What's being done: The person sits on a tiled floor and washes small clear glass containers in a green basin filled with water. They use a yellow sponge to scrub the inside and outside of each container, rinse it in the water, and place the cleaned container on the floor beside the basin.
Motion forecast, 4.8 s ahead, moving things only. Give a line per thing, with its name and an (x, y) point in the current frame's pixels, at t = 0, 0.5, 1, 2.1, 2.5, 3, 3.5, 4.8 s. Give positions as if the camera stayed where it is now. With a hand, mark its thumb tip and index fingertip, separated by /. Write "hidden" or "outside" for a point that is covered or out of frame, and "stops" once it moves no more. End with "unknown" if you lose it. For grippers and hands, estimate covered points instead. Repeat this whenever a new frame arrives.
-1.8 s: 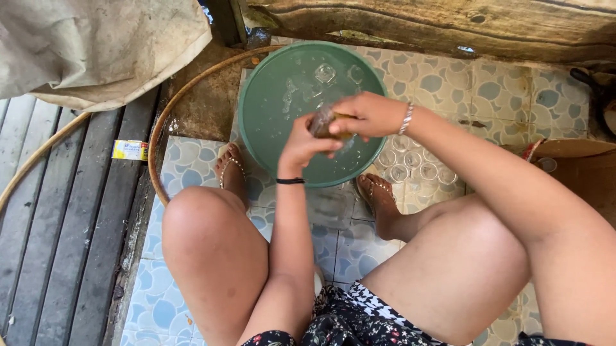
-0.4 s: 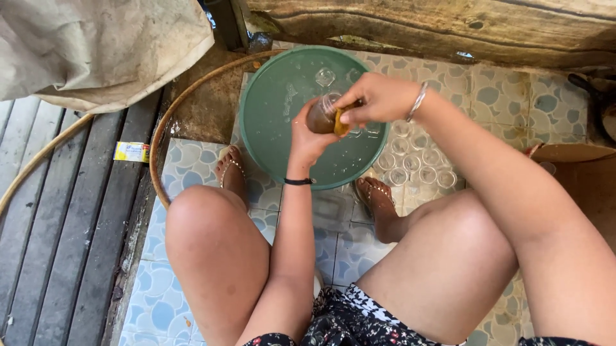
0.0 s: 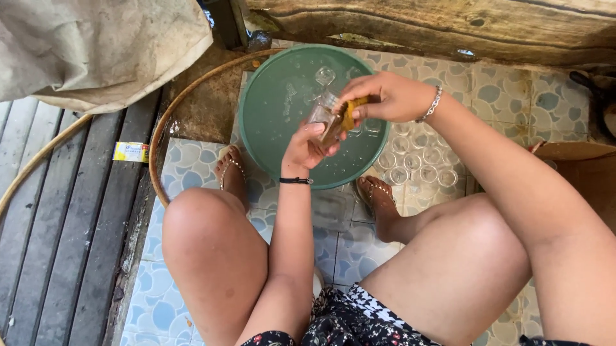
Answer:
small clear glass jar: (322, 123) (329, 109) (343, 113) (338, 122) (321, 116) (326, 118) (316, 124) (309, 114)
yellow sponge: (354, 109) (353, 103) (349, 84) (340, 95) (345, 100) (340, 102) (330, 130) (317, 115)
left hand: (323, 125)/(334, 114) (343, 112)/(322, 84) (345, 125)/(334, 97) (353, 136)/(329, 104) (344, 132)/(322, 102) (306, 111)/(312, 103) (296, 106)/(309, 99) (301, 106)/(298, 100)
right hand: (353, 114)/(338, 104) (350, 109)/(340, 99) (351, 75)/(362, 85) (323, 83)/(355, 82) (331, 99)/(339, 96) (350, 98)/(341, 93) (351, 144)/(331, 126) (329, 128)/(318, 114)

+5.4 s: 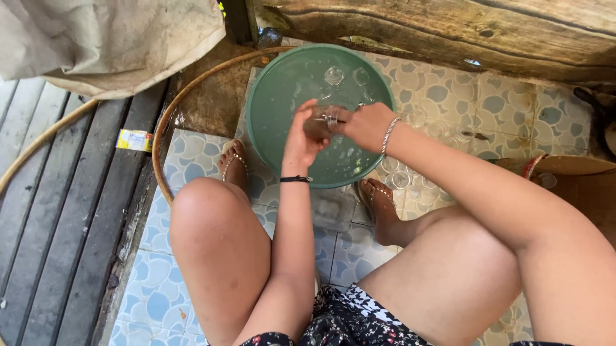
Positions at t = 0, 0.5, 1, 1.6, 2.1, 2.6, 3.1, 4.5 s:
yellow sponge: (321, 125) (325, 115) (322, 124) (329, 130) (326, 125) (330, 131) (329, 132) (332, 119)
left hand: (310, 102)/(316, 100) (310, 108)/(304, 98) (308, 108)/(306, 102) (318, 111)/(317, 105) (308, 110)/(314, 106) (314, 106)/(316, 108) (308, 104)/(310, 116) (313, 104)/(320, 111)
right hand: (355, 124)/(336, 135) (338, 120)/(329, 110) (350, 127)/(324, 127) (345, 154)/(339, 152) (336, 140)/(320, 124) (332, 158)/(325, 153) (334, 151)/(325, 134) (336, 128)/(333, 124)

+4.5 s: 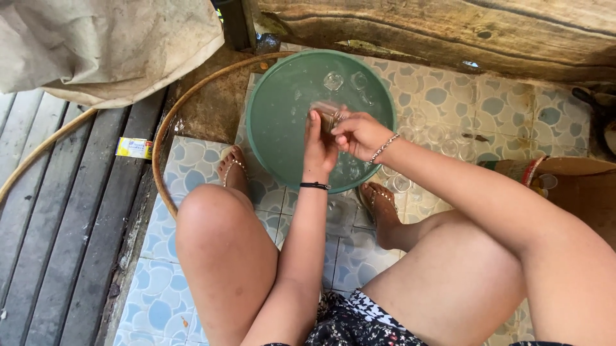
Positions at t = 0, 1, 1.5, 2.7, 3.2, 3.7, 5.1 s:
small clear glass jar: (327, 118) (324, 129) (327, 122) (340, 132) (332, 121) (315, 117) (329, 113)
yellow sponge: (330, 122) hidden hidden (354, 108) (337, 96) (324, 125) (348, 109)
left hand: (312, 108)/(318, 114) (320, 110)/(317, 118) (315, 107)/(318, 109) (343, 134)/(323, 101) (357, 128)/(331, 102) (297, 113)/(305, 116) (309, 102)/(309, 104)
right hand: (335, 131)/(332, 127) (335, 155)/(336, 161) (347, 152)/(326, 137) (341, 127)/(342, 116) (330, 112)/(326, 81) (328, 138)/(323, 122) (331, 126)/(341, 116)

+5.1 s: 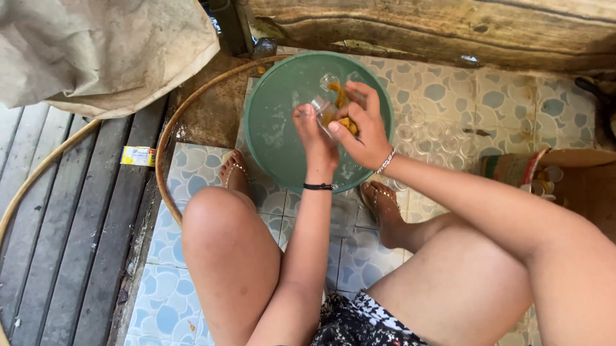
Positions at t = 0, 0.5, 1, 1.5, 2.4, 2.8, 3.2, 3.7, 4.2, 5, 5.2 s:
small clear glass jar: (325, 115) (325, 126) (320, 125) (331, 116) (330, 118) (319, 112) (343, 116) (322, 113) (337, 116) (322, 119) (329, 115)
yellow sponge: (344, 111) (331, 106) (332, 112) (329, 104) (330, 110) (330, 113) (343, 103) (338, 101) (353, 111) (335, 115) (336, 88)
left hand: (305, 105)/(306, 107) (321, 115)/(319, 116) (305, 119)/(310, 118) (317, 119)/(325, 116) (320, 110)/(312, 106) (316, 114)/(309, 109) (342, 125)/(335, 115) (313, 106)/(309, 93) (328, 116)/(334, 101) (323, 114)/(307, 103) (328, 118)/(317, 101)
right hand: (327, 128)/(337, 118) (329, 98)/(326, 96) (332, 108)/(327, 112) (335, 88)/(324, 94) (331, 99)/(326, 100) (327, 118)/(329, 88) (342, 85)/(329, 100) (336, 122)/(338, 102) (341, 100)/(346, 101) (336, 123)/(335, 102) (340, 99)/(334, 88)

